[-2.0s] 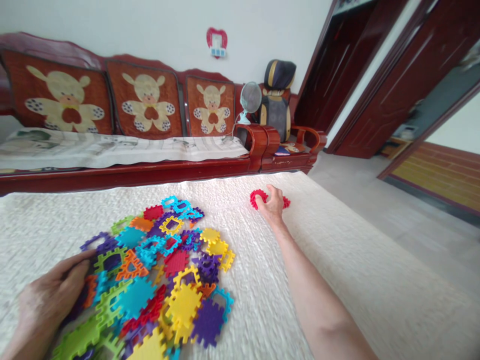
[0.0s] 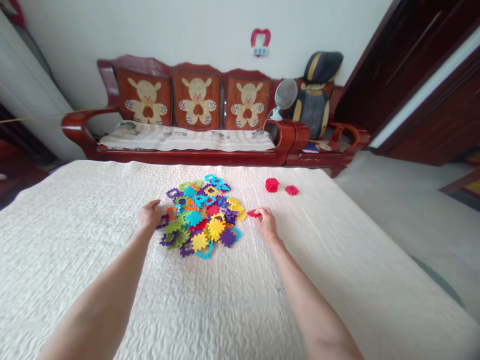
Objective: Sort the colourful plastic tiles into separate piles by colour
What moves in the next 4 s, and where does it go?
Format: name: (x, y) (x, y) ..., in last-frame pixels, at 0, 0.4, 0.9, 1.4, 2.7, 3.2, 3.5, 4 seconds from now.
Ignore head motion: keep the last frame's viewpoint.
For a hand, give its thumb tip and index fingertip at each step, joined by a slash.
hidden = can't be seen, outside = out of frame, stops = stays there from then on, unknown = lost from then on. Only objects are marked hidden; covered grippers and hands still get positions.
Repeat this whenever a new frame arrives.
solid red square tile: (254, 214) (254, 216) (254, 217) (270, 198) (271, 182) stops
red triangular tile: (199, 227) (199, 227) (199, 227) (199, 227) (199, 227) (199, 227) (198, 227) (222, 206)
left hand: (159, 206)/(162, 203) (155, 222)/(158, 217) (162, 217)/(164, 216) (156, 219)/(160, 217) (157, 219)/(163, 216) (162, 224)/(166, 221) stops
right hand: (258, 217)/(254, 215) (253, 222)/(257, 214) (254, 221)/(258, 213) (268, 203)/(275, 196) (257, 220)/(257, 213) (231, 222)/(228, 219) (203, 228)/(201, 223) (227, 206)/(223, 202)

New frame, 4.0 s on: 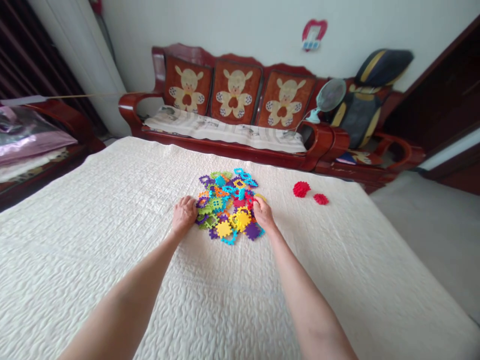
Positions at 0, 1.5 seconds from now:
red triangular tile: (251, 201) (274, 214)
right hand: (255, 202)/(251, 197) (241, 205)/(241, 199)

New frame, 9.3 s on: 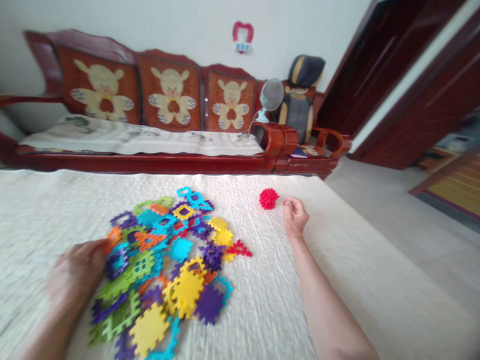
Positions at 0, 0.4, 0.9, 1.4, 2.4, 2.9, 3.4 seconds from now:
red triangular tile: (178, 226) (178, 226) (180, 230) (200, 219) (241, 223) stops
right hand: (287, 203)/(285, 200) (217, 230)/(210, 228) (187, 233)/(180, 224) (202, 216)/(200, 207) (243, 226)/(240, 213) (246, 225)/(241, 222) (248, 224)/(241, 222)

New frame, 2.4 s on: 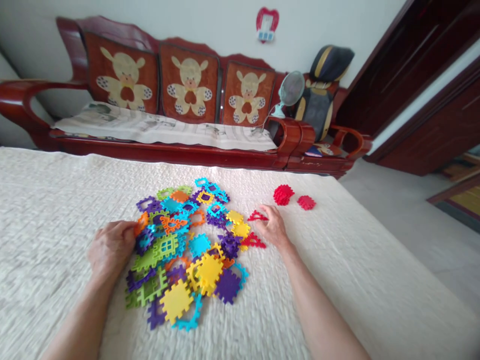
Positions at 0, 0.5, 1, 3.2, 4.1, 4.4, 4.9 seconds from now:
red triangular tile: (257, 216) (257, 217) (255, 214) (288, 192) stops
left hand: (131, 227)/(137, 225) (132, 227)/(136, 228) (131, 226)/(134, 226) (131, 226)/(136, 226) (174, 231)/(170, 217) (193, 246)/(199, 237) (205, 218)/(201, 209)
right hand: (259, 220)/(256, 207) (262, 219)/(257, 215) (264, 218)/(257, 215) (279, 211)/(273, 204) (265, 243)/(262, 234) (263, 247)/(260, 239) (262, 248)/(260, 239)

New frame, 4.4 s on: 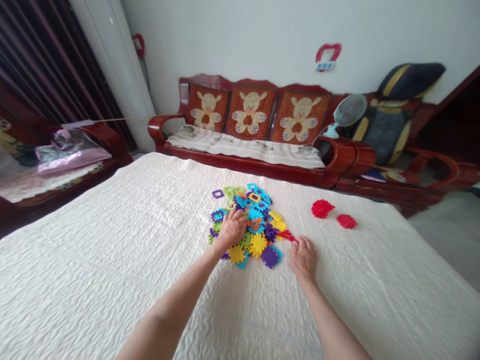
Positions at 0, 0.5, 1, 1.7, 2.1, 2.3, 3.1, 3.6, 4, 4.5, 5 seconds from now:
red plastic tile: hidden hidden (237, 200) (237, 196) (261, 203) stops
left hand: (246, 224)/(248, 221) (254, 211)/(251, 204) (237, 202)/(239, 199) (237, 196)/(234, 197) (256, 200)/(257, 199) (264, 223)/(264, 218) (250, 221)/(251, 212) (249, 228)/(255, 220) (249, 224)/(253, 219) (252, 228)/(253, 225) (220, 208)/(222, 205)

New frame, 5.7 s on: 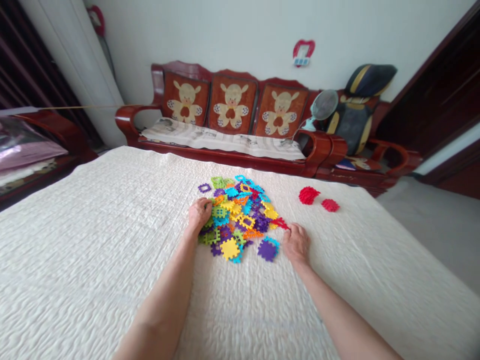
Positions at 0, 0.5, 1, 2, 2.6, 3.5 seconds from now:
red triangular tile: (280, 223) (280, 223) (280, 223) (288, 221) (292, 214) (313, 187)
right hand: (289, 231)/(286, 227) (288, 231)/(286, 225) (287, 230)/(285, 225) (295, 228)/(291, 223) (293, 220)/(288, 208) (314, 192)/(309, 185)

